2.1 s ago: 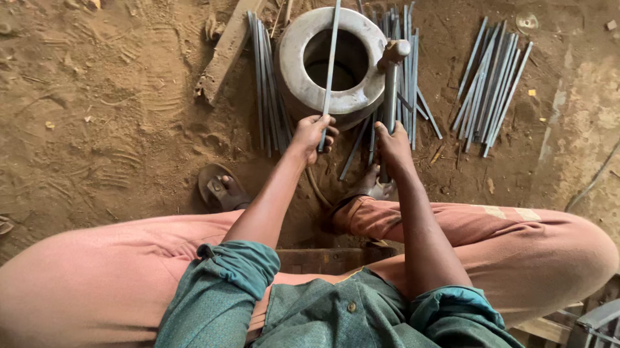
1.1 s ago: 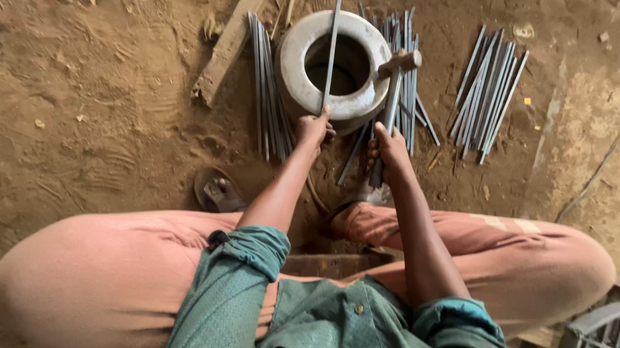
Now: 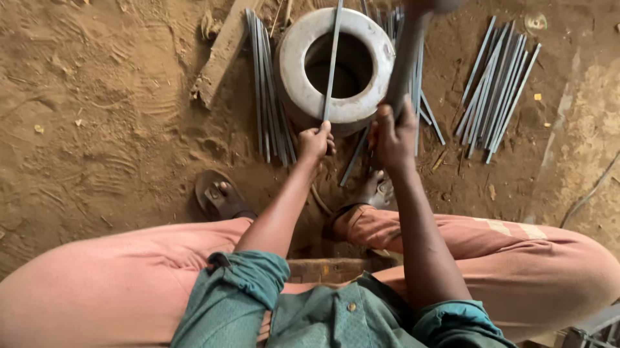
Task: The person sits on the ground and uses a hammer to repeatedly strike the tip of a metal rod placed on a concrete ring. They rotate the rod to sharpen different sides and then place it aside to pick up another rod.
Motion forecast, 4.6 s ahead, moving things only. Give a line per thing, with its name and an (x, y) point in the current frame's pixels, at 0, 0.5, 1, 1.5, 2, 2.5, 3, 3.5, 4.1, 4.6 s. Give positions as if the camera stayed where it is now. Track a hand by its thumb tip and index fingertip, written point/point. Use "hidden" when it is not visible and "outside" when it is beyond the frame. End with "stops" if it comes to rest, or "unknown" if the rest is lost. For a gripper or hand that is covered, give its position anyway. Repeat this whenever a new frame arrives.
square metal rod: (332, 64) (335, 53) (349, 62) (330, 70) (308, 66) (312, 72) (343, 76) (348, 76) stops
metal-handled hammer: (401, 72) (388, 107) (426, 146) (412, 198) (398, 185) (377, 137) (374, 142) stops
left hand: (330, 118)/(333, 136) (328, 107)/(332, 123) (344, 101)/(344, 97) (328, 48)/(329, 52) (256, 83)/(255, 86) (308, 123)/(301, 106) (344, 88)/(355, 93) (362, 96)/(364, 103) (354, 100)/(354, 105) (355, 101)/(354, 103)
right hand: (382, 106)/(381, 111) (380, 122)/(379, 132) (420, 167)/(410, 177) (415, 210)/(398, 211) (398, 197)/(383, 199) (377, 143)/(365, 150) (374, 143)/(363, 149) (373, 147)/(362, 153) stops

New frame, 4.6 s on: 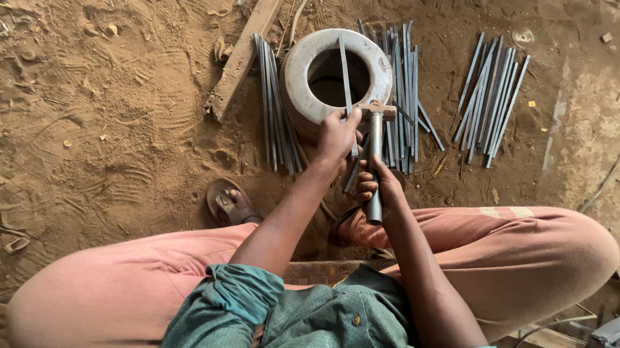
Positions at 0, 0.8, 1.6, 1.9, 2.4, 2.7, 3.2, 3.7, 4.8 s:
square metal rod: (348, 94) (337, 91) (331, 91) (327, 88) (337, 94) (342, 88) (351, 77) (348, 73) (349, 80)
metal-handled hammer: (376, 155) (439, 42) (428, 54) (386, 83) (396, 117) (385, 115) stops
left hand: (356, 112)/(355, 115) (336, 129)/(338, 146) (317, 139)/(311, 144) (315, 133)/(308, 138) (335, 116)/(337, 122) (347, 119)/(351, 122) (363, 104)/(367, 111) (356, 101)/(360, 111) (361, 104)/(367, 112)
right hand: (378, 157)/(364, 164) (403, 89)/(401, 83) (403, 84)/(397, 89) (379, 112)/(378, 120) (388, 128)/(391, 138) (380, 129)/(382, 142) (377, 129)/(377, 139) stops

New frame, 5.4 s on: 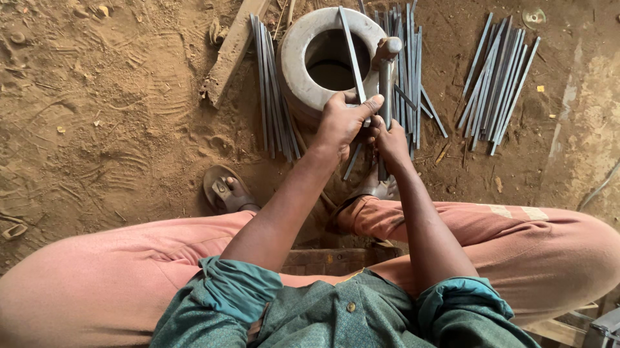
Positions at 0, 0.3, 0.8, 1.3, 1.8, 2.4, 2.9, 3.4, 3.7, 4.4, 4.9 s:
square metal rod: (354, 64) (348, 56) (336, 64) (336, 60) (334, 63) (337, 63) (336, 72) (332, 67) (334, 72) (332, 74) (339, 60)
metal-handled hammer: (385, 100) (385, 99) (387, 102) (388, 104) (398, 91) (370, 85) (363, 90) (393, 56) (376, 73) (391, 80) (388, 97)
left hand: (379, 97)/(367, 99) (361, 104)/(356, 108) (338, 114)/(328, 120) (333, 107)/(328, 121) (334, 104)/(336, 122) (335, 106)/(337, 126) (334, 121)/(336, 140) (330, 122)/(334, 140) (335, 116)/(338, 136) (335, 122)/(338, 141) (341, 82)/(355, 87)
right hand: (377, 117)/(375, 127) (376, 117)/(378, 128) (380, 120)/(381, 132) (380, 122)/(380, 133) (394, 106)/(386, 122) (365, 111)/(366, 111) (359, 107)/(363, 112) (383, 86)/(379, 97) (371, 92)/(366, 110) (386, 102)/(382, 119) (381, 110)/(380, 125)

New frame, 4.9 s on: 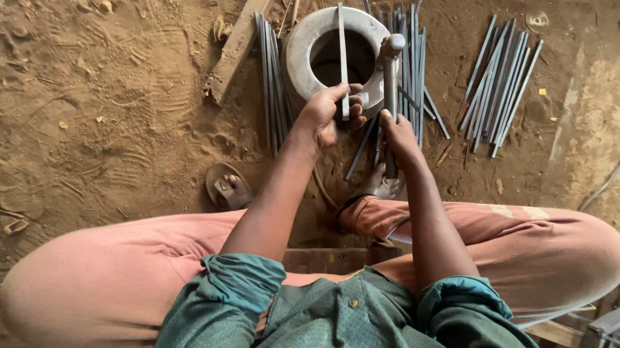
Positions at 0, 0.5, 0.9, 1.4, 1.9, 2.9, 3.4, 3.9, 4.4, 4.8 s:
square metal rod: (343, 60) (342, 61) (350, 65) (350, 64) (341, 70) (348, 66) (355, 63) (364, 64) (363, 57) (367, 54)
metal-handled hammer: (390, 98) (386, 98) (386, 98) (386, 97) (402, 72) (390, 105) stops
left hand: (344, 82)/(359, 88) (340, 82)/(359, 84) (363, 85)/(365, 97) (363, 108)/(360, 111) (335, 136)/(329, 134) (345, 101)/(353, 108) (355, 89)/(368, 95) (366, 86)/(379, 94) (352, 67)/(380, 83) (372, 80)/(390, 88)
right hand: (384, 111)/(382, 125) (379, 111)/(378, 125) (379, 111)/(376, 121) (378, 110)/(378, 123) (399, 88)/(391, 103) (386, 115)/(383, 132) (385, 114)/(381, 129) stops

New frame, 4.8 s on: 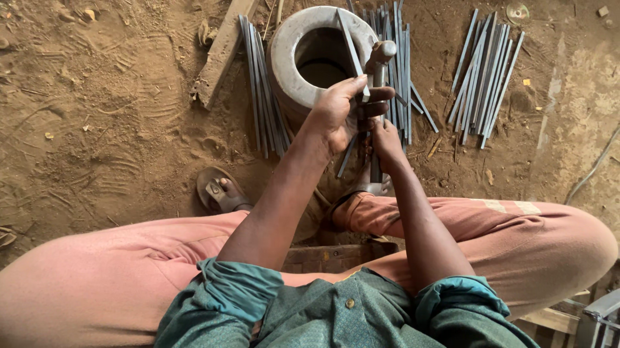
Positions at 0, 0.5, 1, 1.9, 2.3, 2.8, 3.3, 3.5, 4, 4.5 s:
square metal rod: (352, 51) (352, 51) (353, 53) (349, 55) (328, 64) stops
metal-handled hammer: (378, 102) (377, 102) (378, 102) (377, 101) (379, 101) (381, 102) (383, 106) (385, 105) (403, 67) (390, 77)
left hand: (358, 77)/(377, 84) (356, 74)/(371, 78) (347, 67)/(373, 81) (356, 84)/(364, 90) (318, 123)/(314, 128) (319, 117)/(312, 127) (322, 112)/(318, 124) (317, 106)/(315, 118) (319, 108)/(316, 122) (319, 109)/(317, 125)
right hand: (377, 115)/(369, 125) (374, 115)/(368, 127) (373, 113)/(367, 127) (374, 113)/(368, 128) (375, 112)/(369, 128) (377, 112)/(369, 125) (380, 118)/(372, 130) (382, 117)/(372, 130) (395, 92)/(383, 97) (385, 93)/(379, 109)

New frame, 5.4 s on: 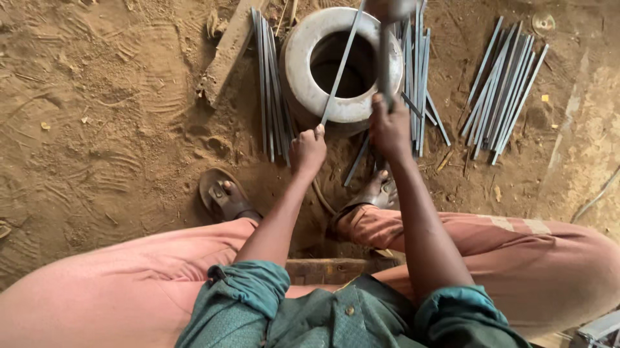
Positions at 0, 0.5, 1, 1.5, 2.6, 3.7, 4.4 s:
square metal rod: (342, 66) (336, 74) (335, 81) (320, 81) (332, 88) (355, 74) (360, 61)
metal-handled hammer: (385, 75) (417, 52) (420, 50) (388, 68) (426, 41) (393, 98) (391, 101)
left hand: (320, 125)/(318, 142) (316, 137)/(314, 152) (315, 141)/(313, 155) (311, 137)/(315, 150) (324, 153)/(321, 167) (342, 98)/(365, 103) (356, 84)/(370, 90)
right hand: (379, 93)/(372, 99) (401, 78)/(393, 87) (409, 75)/(399, 87) (381, 88)/(382, 94) (415, 63)/(403, 68) (386, 108)/(384, 121) (385, 113)/(383, 125)

